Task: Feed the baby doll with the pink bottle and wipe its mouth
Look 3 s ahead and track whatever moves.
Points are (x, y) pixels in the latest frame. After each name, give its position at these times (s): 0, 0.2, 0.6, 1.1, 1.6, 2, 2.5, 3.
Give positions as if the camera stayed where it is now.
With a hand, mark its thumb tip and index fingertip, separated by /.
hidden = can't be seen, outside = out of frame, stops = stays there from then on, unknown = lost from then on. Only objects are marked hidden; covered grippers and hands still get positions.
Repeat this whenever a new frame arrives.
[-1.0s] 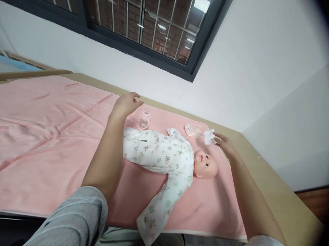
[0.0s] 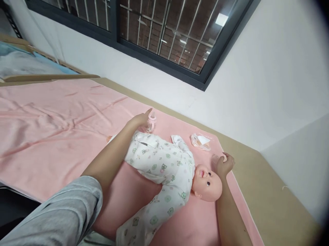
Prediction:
pink baby bottle: (151, 123) (152, 123) (152, 122) (172, 117) (195, 140) (199, 147) (203, 150) (225, 154)
clear bottle cap: (217, 161) (216, 161) (216, 160) (226, 150) (227, 141) (212, 144) (218, 146) (236, 149)
left hand: (148, 128)/(150, 109) (150, 128)/(151, 110) (154, 124)/(154, 113) (174, 123)/(169, 106) (193, 149)/(198, 125) (198, 157)/(203, 132) (202, 160)/(208, 138) (218, 204)/(258, 213)
right hand: (223, 158)/(223, 153) (219, 157)/(223, 155) (213, 158)/(222, 155) (219, 149)/(229, 148) (221, 147)/(234, 133) (202, 154)/(218, 133) (201, 155)/(230, 134) (224, 151)/(248, 144)

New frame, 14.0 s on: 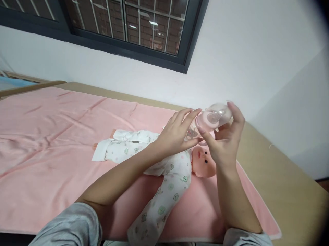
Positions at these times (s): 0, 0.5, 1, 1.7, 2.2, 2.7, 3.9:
pink baby bottle: (202, 125) (193, 128) (150, 106) (141, 119) stops
clear bottle cap: (218, 114) (221, 117) (224, 124) (215, 142) (214, 143) (214, 141) hidden
left hand: (202, 139)/(202, 112) (188, 134)/(195, 116) (154, 112)/(150, 97) (141, 122)/(141, 112) (141, 125)/(141, 113) (134, 119)/(127, 102) (203, 146)/(202, 147)
right hand: (202, 130)/(228, 102) (212, 125)/(235, 104) (217, 127)/(228, 121) (213, 140)/(222, 136) (215, 138)/(220, 136) (217, 137)/(220, 137) (211, 133)/(206, 132)

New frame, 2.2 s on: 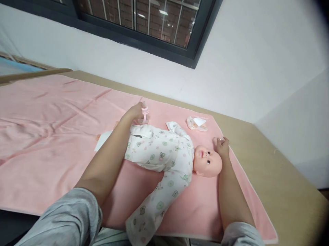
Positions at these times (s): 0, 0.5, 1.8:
left hand: (144, 119)/(144, 107) (137, 112)/(132, 95) (206, 145)/(204, 146)
right hand: (218, 138)/(223, 137) (220, 137)/(223, 137) (215, 133)/(210, 132)

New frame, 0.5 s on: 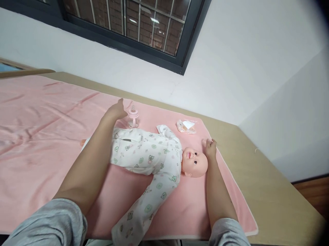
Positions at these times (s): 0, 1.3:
left hand: (127, 117)/(121, 99) (194, 147)/(193, 148)
right hand: (208, 139)/(211, 139) (202, 135)/(198, 134)

